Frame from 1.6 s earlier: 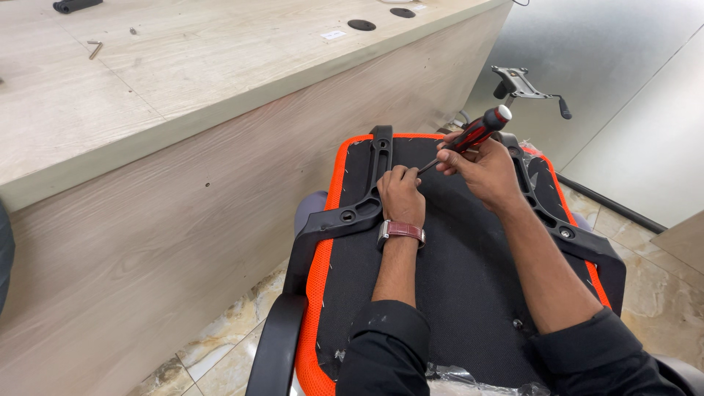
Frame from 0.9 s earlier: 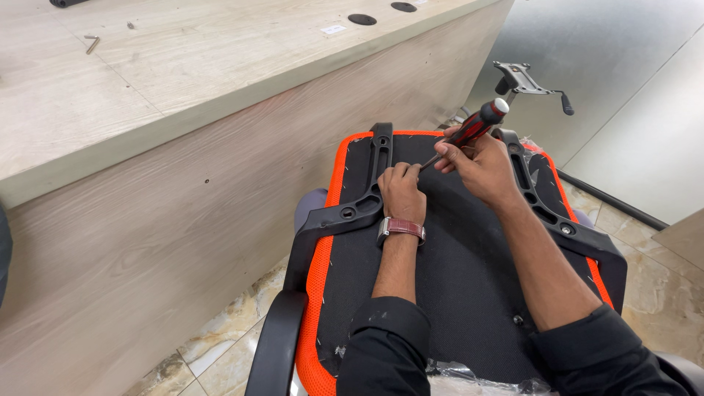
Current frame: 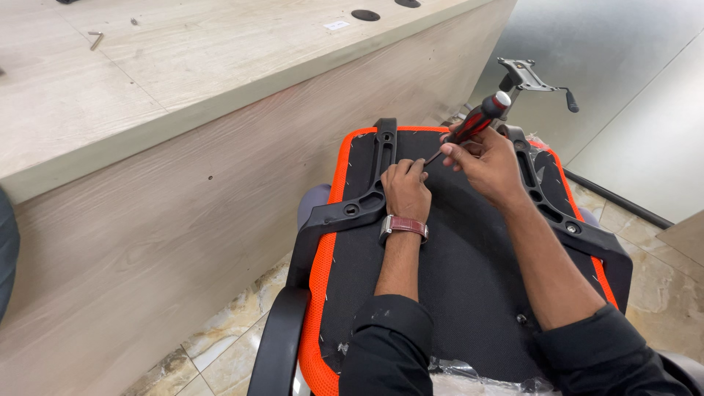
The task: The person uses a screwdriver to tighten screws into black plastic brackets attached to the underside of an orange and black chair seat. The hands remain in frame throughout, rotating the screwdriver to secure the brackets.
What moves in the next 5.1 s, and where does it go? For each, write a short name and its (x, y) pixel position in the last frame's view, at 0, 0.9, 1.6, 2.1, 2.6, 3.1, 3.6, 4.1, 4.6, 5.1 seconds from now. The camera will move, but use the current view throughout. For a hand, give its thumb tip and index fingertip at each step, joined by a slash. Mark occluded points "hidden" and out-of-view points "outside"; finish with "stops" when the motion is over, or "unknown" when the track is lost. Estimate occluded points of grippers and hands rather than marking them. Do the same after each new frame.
red and black screwdriver: (468, 128) (479, 128) (475, 130) (460, 132) (457, 144) (465, 141) (459, 131) (458, 135) stops
left hand: (424, 171)/(423, 162) (435, 162)/(433, 159) (431, 164)/(429, 160) (422, 168)/(422, 162) (423, 169)/(423, 165) (421, 172)/(426, 162) (426, 164)/(427, 157) stops
right hand: (447, 148)/(449, 133) (457, 150)/(457, 131) (451, 153)/(454, 126) (438, 153)/(441, 134) (438, 163)/(435, 142) (443, 160)/(440, 135) (443, 153)/(444, 128) (438, 156)/(439, 131) stops

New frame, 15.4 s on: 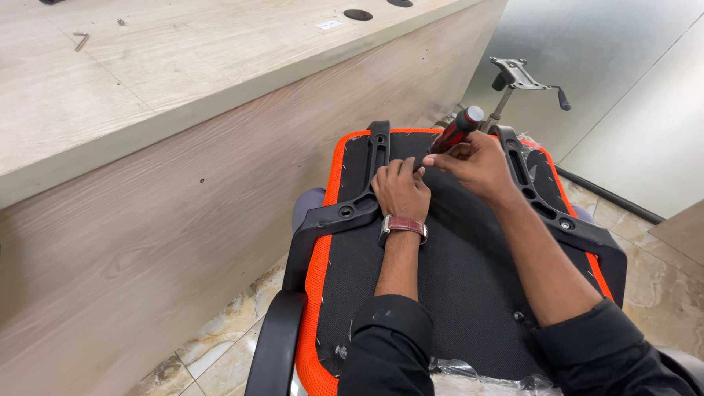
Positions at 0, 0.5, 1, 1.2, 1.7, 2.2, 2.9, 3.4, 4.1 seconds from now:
red and black screwdriver: (450, 137) (455, 140) (447, 139) (455, 144) (461, 144) (462, 146) (462, 151) (453, 139) (464, 142)

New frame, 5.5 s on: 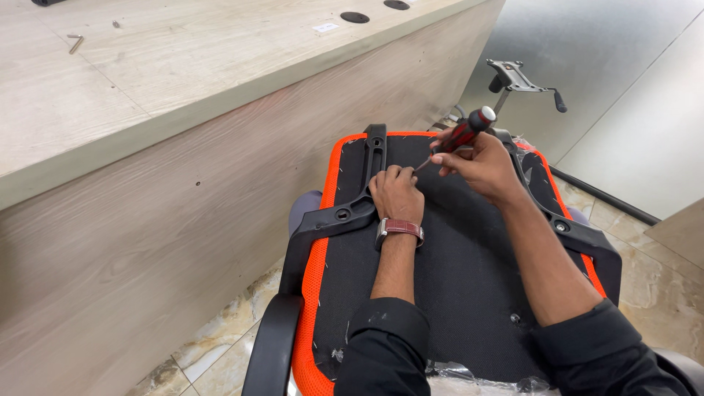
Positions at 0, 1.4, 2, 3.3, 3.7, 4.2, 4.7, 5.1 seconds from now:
left hand: (412, 178)/(411, 173) (419, 172)/(412, 166) stops

